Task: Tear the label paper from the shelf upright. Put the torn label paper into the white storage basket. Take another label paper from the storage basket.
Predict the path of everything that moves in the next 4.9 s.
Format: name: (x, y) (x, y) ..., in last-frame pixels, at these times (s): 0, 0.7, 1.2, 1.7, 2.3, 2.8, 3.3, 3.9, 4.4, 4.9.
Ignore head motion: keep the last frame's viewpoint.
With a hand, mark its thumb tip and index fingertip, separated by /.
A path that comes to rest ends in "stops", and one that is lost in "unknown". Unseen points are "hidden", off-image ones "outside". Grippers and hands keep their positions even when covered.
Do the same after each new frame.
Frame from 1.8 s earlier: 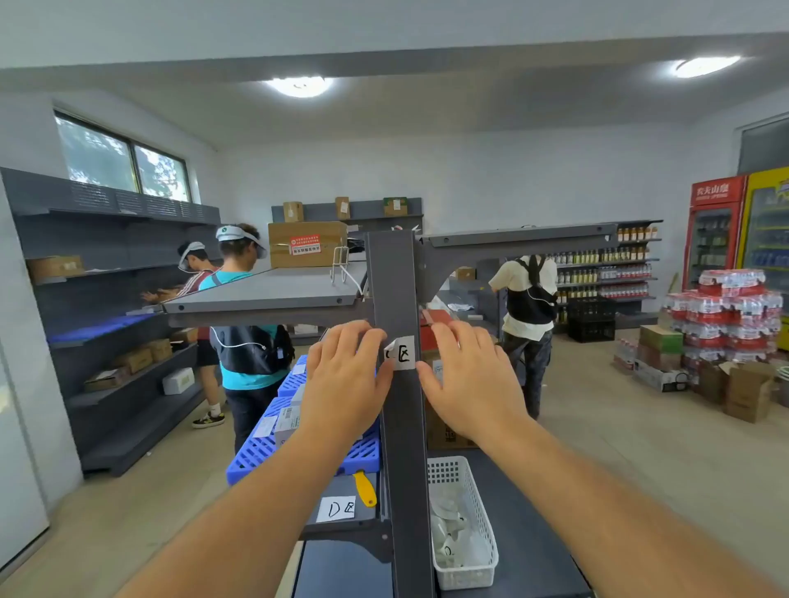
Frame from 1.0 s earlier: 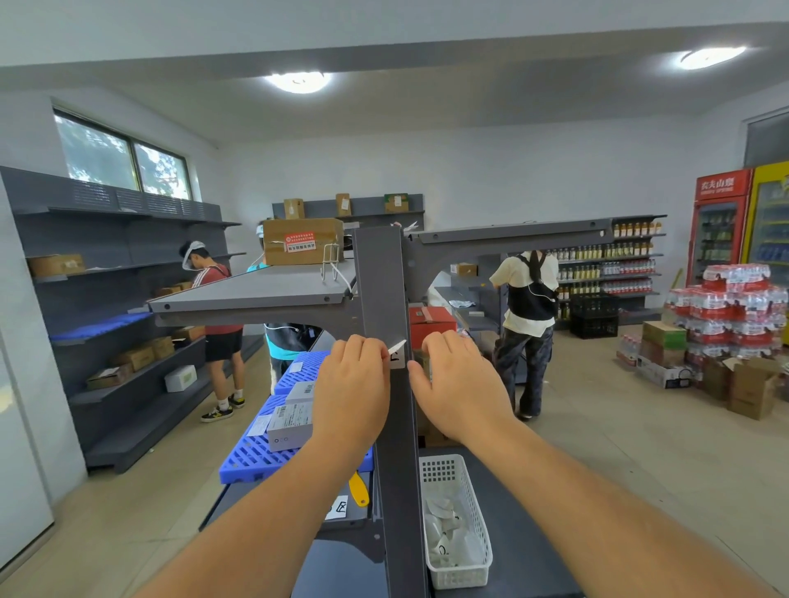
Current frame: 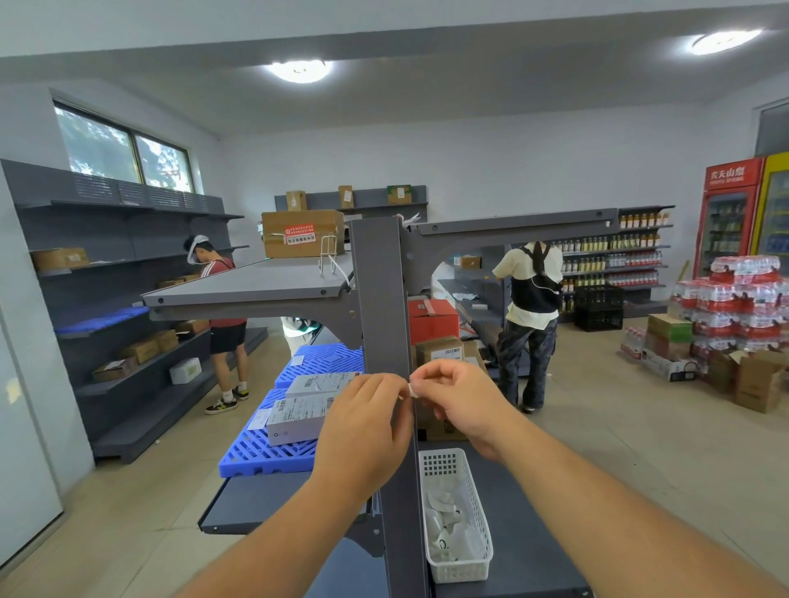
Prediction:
white handwritten paper label: (412, 390) (428, 393) (441, 427) hidden hidden hidden hidden hidden hidden hidden
white paper label marked D区: (326, 500) (326, 500) (326, 500) (326, 500) (326, 500) (326, 500) (325, 498) (330, 501) (336, 506) (379, 482)
left hand: (407, 399)/(406, 397) (422, 394)/(419, 384) (390, 409)/(395, 407) (318, 439)/(323, 438) (296, 468)/(302, 462) (304, 471)/(309, 463) (321, 496)/(324, 477) (324, 512)/(330, 497) (320, 512)/(327, 508) (367, 493)/(369, 486)
right hand: (413, 384)/(408, 381) (427, 390)/(420, 392) (441, 422)/(440, 427) (453, 452)/(447, 462) (450, 456)/(445, 458) (456, 449)/(449, 448) (449, 454)/(444, 464) (449, 463)/(448, 481) (441, 471)/(438, 490) (394, 464)/(384, 490)

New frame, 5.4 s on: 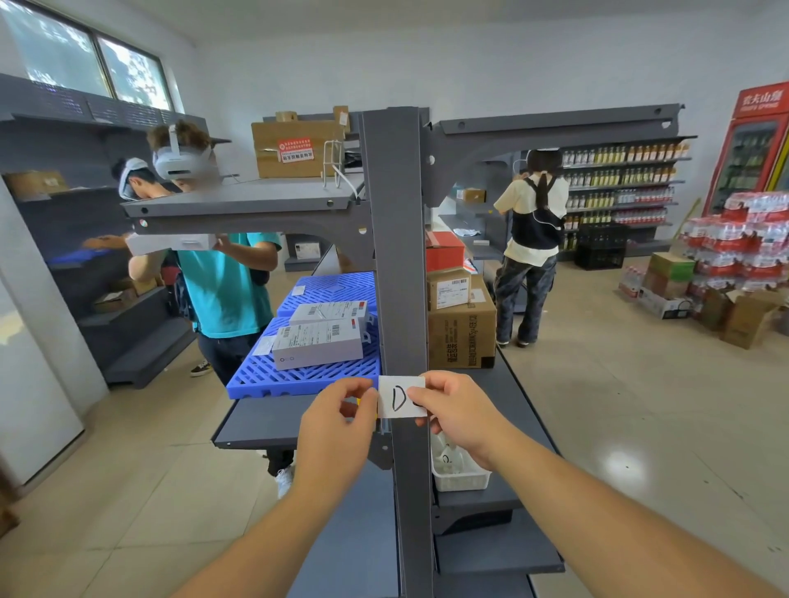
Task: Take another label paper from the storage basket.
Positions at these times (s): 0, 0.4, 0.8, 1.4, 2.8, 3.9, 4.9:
white paper label marked D区: (402, 397) (412, 396) (418, 396) (419, 395) (422, 397) (521, 372) (584, 398)
left hand: (369, 387)/(372, 383) (384, 389)/(391, 393) (392, 395)/(401, 398) (390, 394)/(403, 400) (416, 391)/(426, 402) (448, 402)/(459, 412) (468, 407)/(463, 407)
right hand: (412, 389)/(404, 399) (420, 380)/(412, 391) (424, 380)/(415, 392) (424, 379)/(416, 392) (425, 389)/(417, 399) (551, 367)/(541, 372) (617, 392)/(608, 398)

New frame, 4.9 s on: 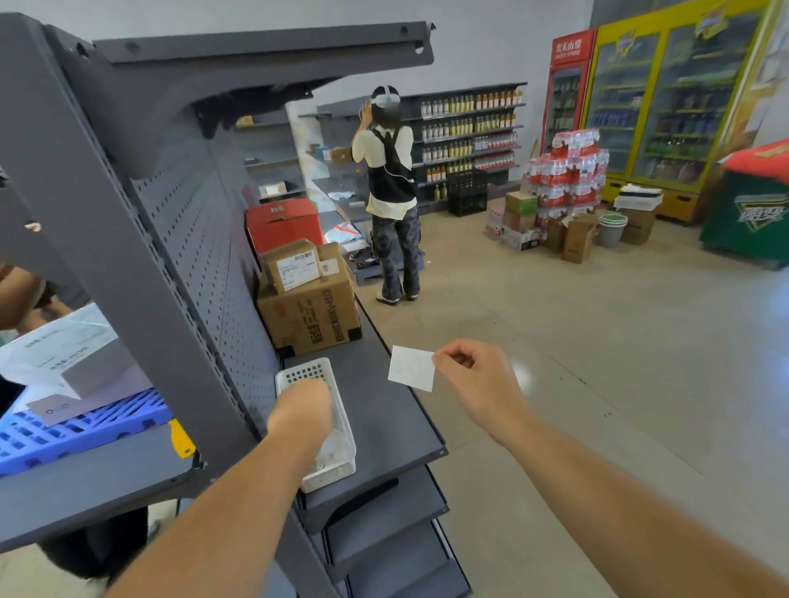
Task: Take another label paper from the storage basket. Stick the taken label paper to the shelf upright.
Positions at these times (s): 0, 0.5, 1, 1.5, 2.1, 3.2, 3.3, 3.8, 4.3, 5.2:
white paper label marked D区: (412, 367) (386, 372) (290, 348) (176, 334) (98, 287) (101, 250) (101, 250) (100, 251) (108, 249) (107, 249)
left hand: (310, 403)/(308, 402) (344, 372)/(347, 381) (313, 368)/(306, 358) (154, 345)/(153, 347) (42, 288)/(57, 287) (50, 253)/(63, 249) (50, 252)/(63, 249) (48, 248)/(51, 249) (57, 218)/(62, 245) (71, 266)/(64, 263)
right hand: (438, 354)/(430, 363) (413, 358)/(405, 367) (312, 354)/(296, 364) (204, 319)/(178, 321) (141, 270)/(133, 285) (141, 237)/(145, 257) (141, 236)/(145, 259) (142, 235)/(158, 258) (118, 210)/(139, 227) (153, 256)/(156, 244)

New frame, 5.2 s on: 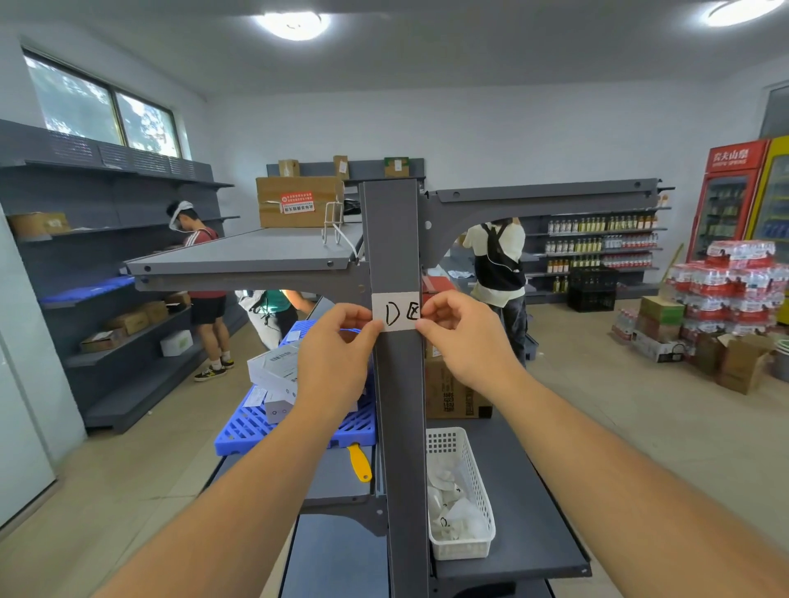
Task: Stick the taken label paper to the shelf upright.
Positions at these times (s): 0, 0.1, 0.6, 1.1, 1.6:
right hand: (420, 320)/(423, 313) (422, 322)/(424, 313) (418, 322)/(421, 318) (419, 301)/(418, 314) (412, 315)/(419, 318)

